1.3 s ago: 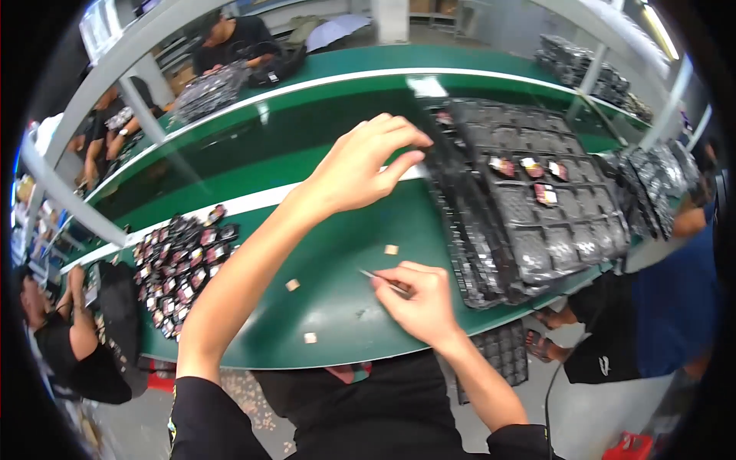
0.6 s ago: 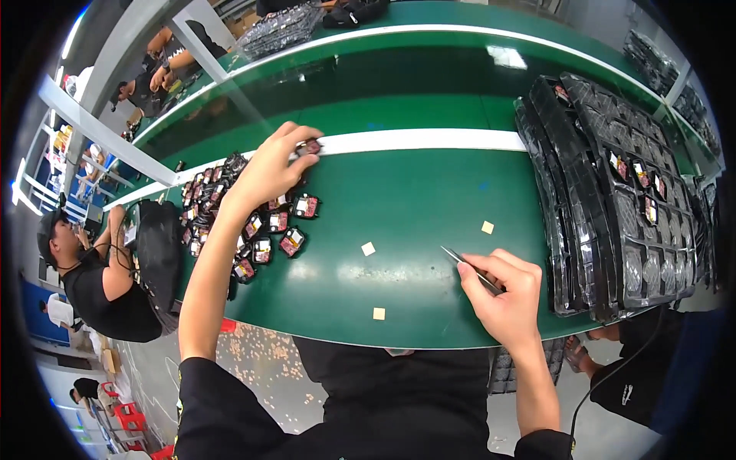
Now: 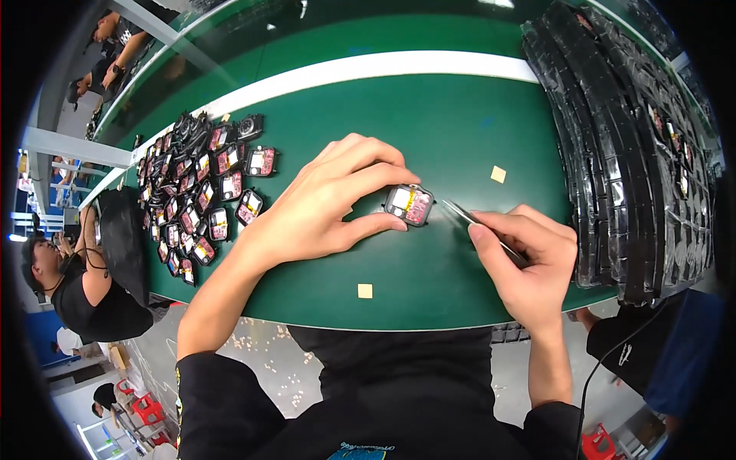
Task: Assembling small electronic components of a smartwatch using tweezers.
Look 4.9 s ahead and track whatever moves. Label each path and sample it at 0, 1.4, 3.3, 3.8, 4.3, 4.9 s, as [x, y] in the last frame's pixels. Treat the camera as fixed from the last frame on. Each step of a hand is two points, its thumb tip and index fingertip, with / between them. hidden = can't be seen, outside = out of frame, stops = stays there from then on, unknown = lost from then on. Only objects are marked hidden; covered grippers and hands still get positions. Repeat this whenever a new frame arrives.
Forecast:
metal tweezers: [481, 230] [451, 228] [463, 245] [477, 225] [471, 216] [478, 232]
open black smartwatch case: [408, 205] [417, 226] [411, 233] [403, 222] [656, 176] [663, 175]
left hand: [389, 227]/[412, 177] [396, 262]/[412, 201] [395, 259]/[413, 214] [385, 246]/[395, 201] [645, 183]/[664, 151] [266, 121]/[260, 96]
right hand: [475, 228]/[475, 213] [462, 237]/[455, 218] [458, 243]/[454, 236] [467, 219]/[467, 206] [465, 216]/[464, 203] [470, 228]/[471, 213]

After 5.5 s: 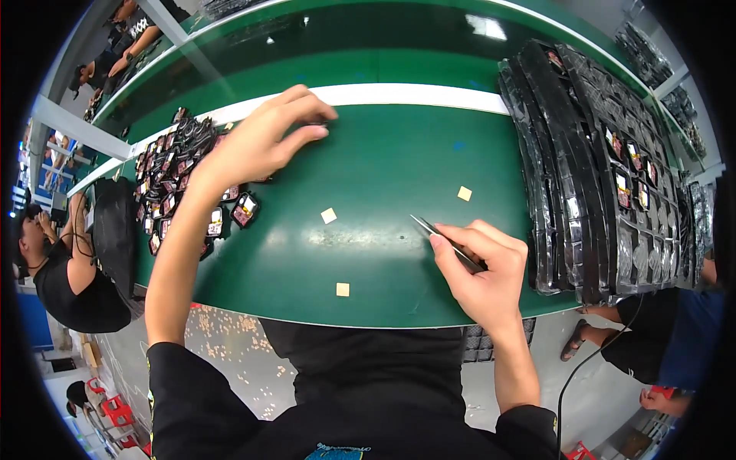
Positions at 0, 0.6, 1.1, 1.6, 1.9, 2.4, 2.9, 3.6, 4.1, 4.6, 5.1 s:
metal tweezers: [447, 243] [448, 242] [443, 251] [437, 248] [437, 249] [431, 245] [433, 250] [431, 253] [430, 255] [448, 238] [461, 246]
open black smartwatch case: hidden [377, 202] [395, 242] [392, 239] [389, 239] [390, 238] [386, 241] [382, 241] [381, 240] [385, 200] [631, 254]
left hand: [319, 134]/[328, 117] [368, 227]/[375, 179] [375, 265]/[397, 220] [377, 267]/[394, 220] [374, 266]/[393, 217] [374, 266]/[389, 220] [371, 266]/[389, 226] [367, 266]/[384, 226] [367, 265]/[385, 225] [381, 230]/[399, 184] [596, 247]/[616, 222]
right hand: [439, 239]/[441, 225] [440, 240]/[443, 226] [439, 249]/[442, 237] [431, 248]/[431, 240] [429, 250]/[429, 240] [429, 249]/[426, 235] [428, 252]/[426, 242] [425, 252]/[420, 242] [424, 253]/[419, 243] [442, 231]/[442, 222] [436, 232]/[440, 217]

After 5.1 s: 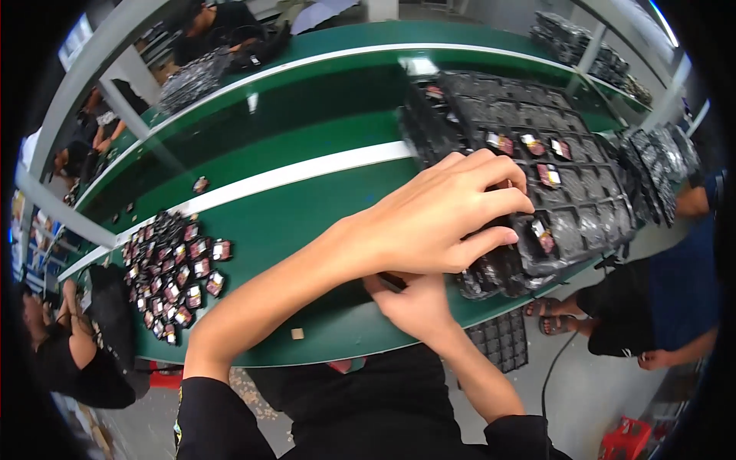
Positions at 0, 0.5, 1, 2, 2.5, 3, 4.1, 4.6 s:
metal tweezers: [391, 279] [373, 278] [385, 272] [368, 285] [370, 287] [367, 287] [367, 293] [378, 274]
open black smartwatch case: [201, 184] [241, 208] [300, 241] [325, 280] [325, 278] [322, 282] [321, 284] [323, 272]
left hand: [503, 242]/[518, 212] [225, 185]/[219, 167] [307, 252]/[310, 223] [325, 312]/[332, 269] [324, 311]/[328, 268] [315, 315]/[324, 272] [319, 315]/[326, 277] [317, 293]/[324, 258]
right hand: [366, 273]/[365, 260] [368, 276]/[367, 265] [377, 271]/[378, 263] [365, 287]/[362, 279] [369, 290]/[365, 277] [367, 289]/[358, 280] [364, 291]/[357, 284] [372, 271]/[370, 262]

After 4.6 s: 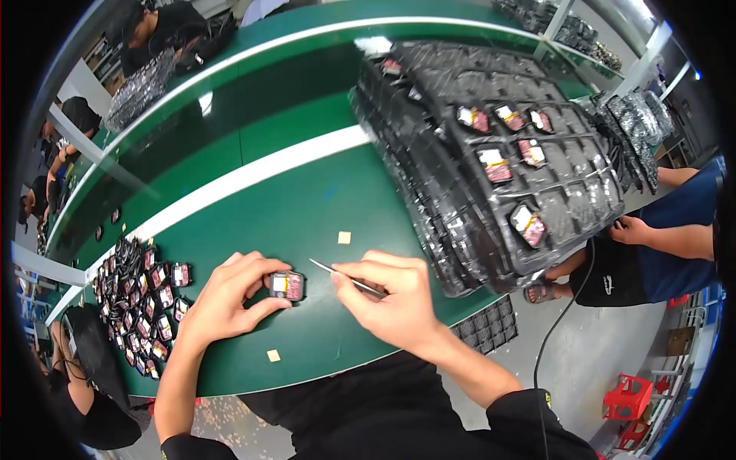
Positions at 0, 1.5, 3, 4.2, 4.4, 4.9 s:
metal tweezers: [347, 279] [346, 280] [355, 273] [340, 287] [341, 287] [332, 291]
open black smartwatch case: [286, 286] [433, 85] stops
open black smartwatch case: [116, 215] [116, 215] [116, 215] [287, 292] [287, 291] [284, 296]
left hand: [286, 306]/[287, 267] [428, 141]/[433, 114] [274, 290]/[270, 229] [299, 319]/[295, 272] [299, 319]/[294, 273] [288, 324]/[291, 279]
right hand: [340, 277]/[337, 267] [337, 279]/[335, 267] [345, 274]/[345, 264] [334, 287]/[329, 279] [336, 289]/[330, 277] [329, 292]/[322, 282]

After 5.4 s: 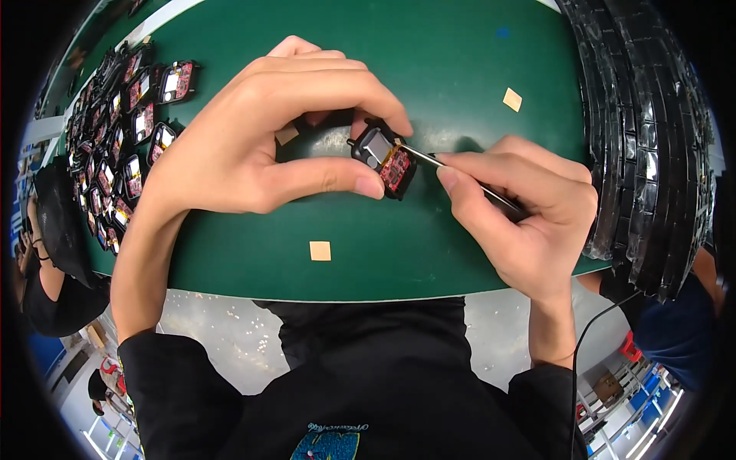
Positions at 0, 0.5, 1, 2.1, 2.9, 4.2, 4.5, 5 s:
metal tweezers: [462, 178] [459, 182] [455, 183] [508, 182] [474, 226] [473, 242] [547, 285] [582, 264]
right hand: [450, 174]/[449, 162] [452, 181]/[447, 165] [449, 184]/[443, 166] [492, 175]/[497, 156] [458, 217]/[458, 201] [468, 237]/[472, 214] [533, 286]/[544, 276] [580, 269]/[582, 260]

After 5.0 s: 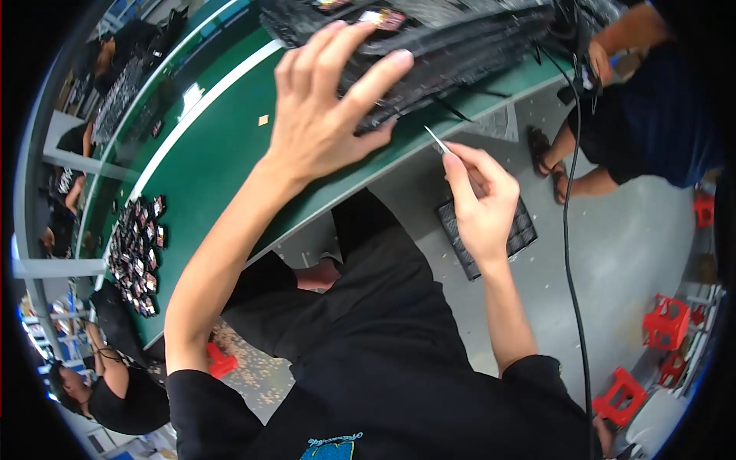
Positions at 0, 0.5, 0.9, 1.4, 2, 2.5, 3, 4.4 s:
metal tweezers: [446, 151] [439, 147] [436, 139] [438, 138] [442, 140] [440, 142] [433, 141] [441, 134]
stack of black plastic trays: [414, 46] [389, 58] [365, 71] [349, 62] [342, 65] stops
left hand: [379, 118]/[406, 58] [379, 105]/[398, 37] [393, 117]/[432, 38] [382, 105]/[430, 38] [380, 99]/[423, 31] [376, 97]/[416, 29] [376, 94]/[418, 30] [370, 92]/[407, 32]
right hand: [447, 156]/[445, 148] [429, 140]/[429, 132] [432, 131]/[431, 124] [434, 135]/[428, 133] [435, 131]/[436, 123] [432, 133]/[432, 125] [426, 133]/[425, 125] [430, 124]/[429, 116]

